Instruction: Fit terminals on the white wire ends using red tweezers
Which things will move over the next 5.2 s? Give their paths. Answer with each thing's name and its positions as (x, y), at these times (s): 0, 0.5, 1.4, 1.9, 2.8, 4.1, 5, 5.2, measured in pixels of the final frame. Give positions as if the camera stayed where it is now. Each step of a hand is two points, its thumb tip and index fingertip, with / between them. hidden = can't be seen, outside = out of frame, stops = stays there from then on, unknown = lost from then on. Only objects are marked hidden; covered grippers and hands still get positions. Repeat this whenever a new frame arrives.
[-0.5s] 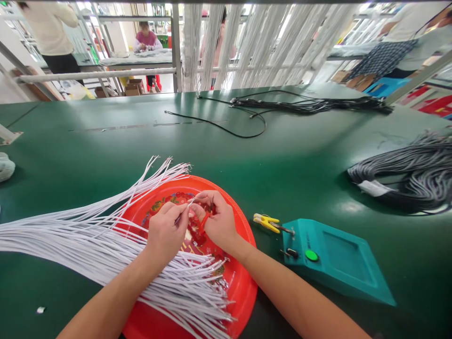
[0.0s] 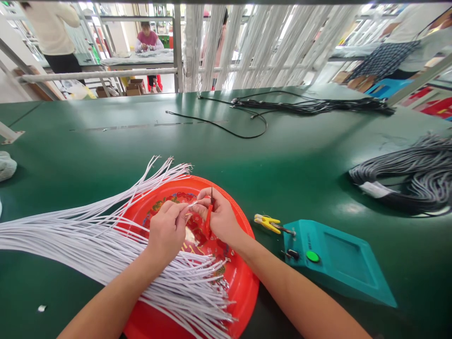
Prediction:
red-handled tweezers (snips): (210, 212) (215, 207) (213, 208) (215, 208) (200, 219) (216, 207) (213, 208) (214, 212)
right hand: (193, 206)/(200, 201) (198, 201)/(201, 195) (197, 198)/(205, 197) (200, 198)/(205, 196) (191, 218)/(195, 216) (199, 201)/(202, 194) (196, 202)/(202, 197) (196, 204)/(201, 195)

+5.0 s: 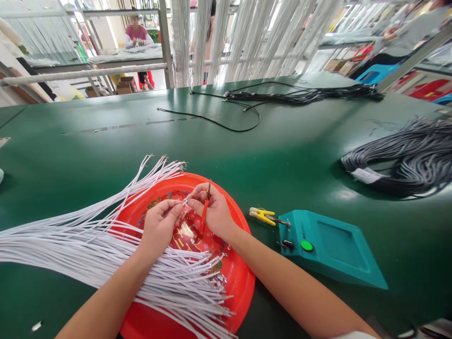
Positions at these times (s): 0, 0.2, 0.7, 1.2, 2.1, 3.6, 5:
red-handled tweezers (snips): (206, 205) (206, 209) (207, 205) (206, 208) (206, 203) (206, 208) (199, 218)
right hand: (189, 201)/(195, 195) (189, 202)/(193, 193) (188, 202)/(194, 192) (188, 202)/(197, 197) (192, 197)/(199, 193) (189, 201)/(196, 198) (192, 210)/(194, 206)

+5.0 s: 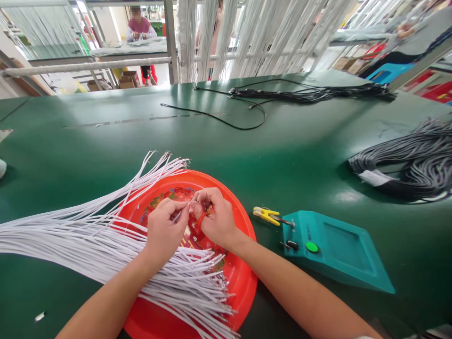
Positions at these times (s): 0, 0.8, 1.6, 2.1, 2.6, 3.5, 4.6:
red-handled tweezers (snips): (203, 216) (204, 214) (207, 209) (197, 218) (197, 219) (199, 219) (214, 203)
left hand: (186, 207)/(189, 208) (186, 205)/(188, 205) (184, 200)/(183, 200) (187, 204)/(186, 203) (183, 206)/(187, 208) (186, 203)/(186, 203) (189, 203)/(187, 203)
right hand: (196, 207)/(198, 203) (197, 205)/(196, 200) (193, 203)/(197, 198) (189, 215)/(193, 214) (189, 216)/(193, 217) (189, 218)/(192, 216) (196, 197)/(202, 191)

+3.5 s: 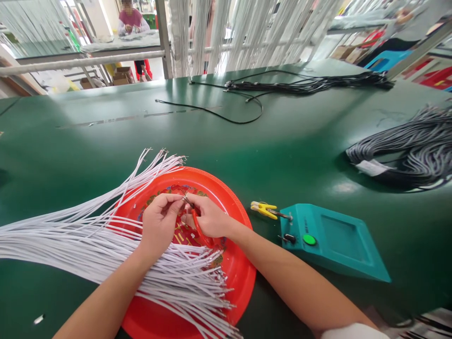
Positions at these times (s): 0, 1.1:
red-handled tweezers (snips): (195, 217) (209, 200)
right hand: (186, 215)/(189, 214) (191, 195)/(197, 189)

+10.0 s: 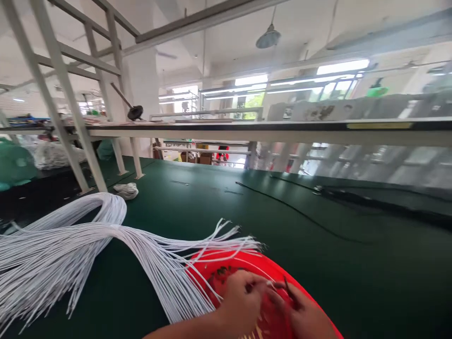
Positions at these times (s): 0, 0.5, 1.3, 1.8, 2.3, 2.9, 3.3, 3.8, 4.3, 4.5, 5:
red-handled tweezers (snips): (292, 299) (287, 300) (278, 304) (307, 300) (280, 305) (279, 305) (279, 305) (308, 304) (297, 303) (308, 301) (295, 305)
single white wire: (268, 283) (263, 268) (270, 283) (280, 298) (270, 281) (269, 283) (270, 283) (274, 281) (271, 281) (270, 280) (269, 278)
left hand: (263, 283)/(269, 282) (263, 272)/(261, 271) (270, 287)/(266, 285) (272, 290)/(274, 295) (271, 285)/(266, 283) (270, 287)/(266, 285) (267, 287)/(269, 290) (271, 286)/(266, 284) (273, 286)/(267, 287) (274, 286)/(267, 286) (271, 284)/(261, 279)
right hand: (270, 286)/(271, 289) (271, 286)/(267, 273) (268, 294)/(269, 299) (286, 286)/(278, 275) (270, 299)/(271, 300) (271, 301)/(276, 305) (272, 297)/(273, 299) (287, 283)/(288, 277) (278, 283)/(281, 280) (287, 278)/(290, 278) (277, 285)/(276, 278)

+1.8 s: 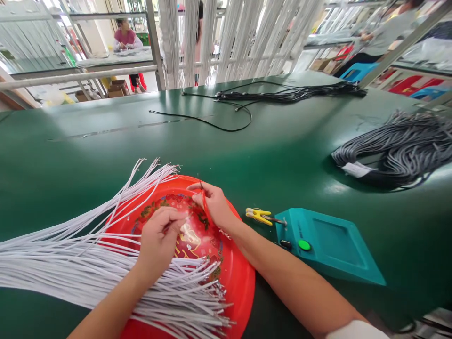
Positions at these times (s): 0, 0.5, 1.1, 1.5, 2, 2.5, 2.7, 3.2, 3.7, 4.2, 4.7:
red-handled tweezers (snips): (205, 202) (188, 219) (187, 220) (187, 220) (202, 210) (197, 212) (202, 206) (195, 215) (196, 216) (197, 213) (199, 206)
single white wire: (184, 218) (177, 207) (177, 209) (177, 209) (179, 206) (178, 207) (177, 206) (175, 206) (177, 208) (176, 206) (178, 210)
left hand: (177, 216)/(180, 218) (177, 211)/(175, 210) (177, 213)/(175, 212) (175, 215)/(177, 215) (177, 212)/(176, 211) (178, 211)/(177, 213) (179, 211)/(177, 211) (177, 210)/(170, 210) stops
right hand: (191, 201)/(186, 195) (180, 220)/(181, 220) (181, 221)/(184, 223) (182, 217)/(183, 219) (186, 204)/(187, 197) (182, 206)/(185, 201) (186, 199)/(190, 195) (181, 209)/(180, 202) (179, 223)/(165, 202) (181, 207)/(183, 199) (184, 214)/(180, 203)

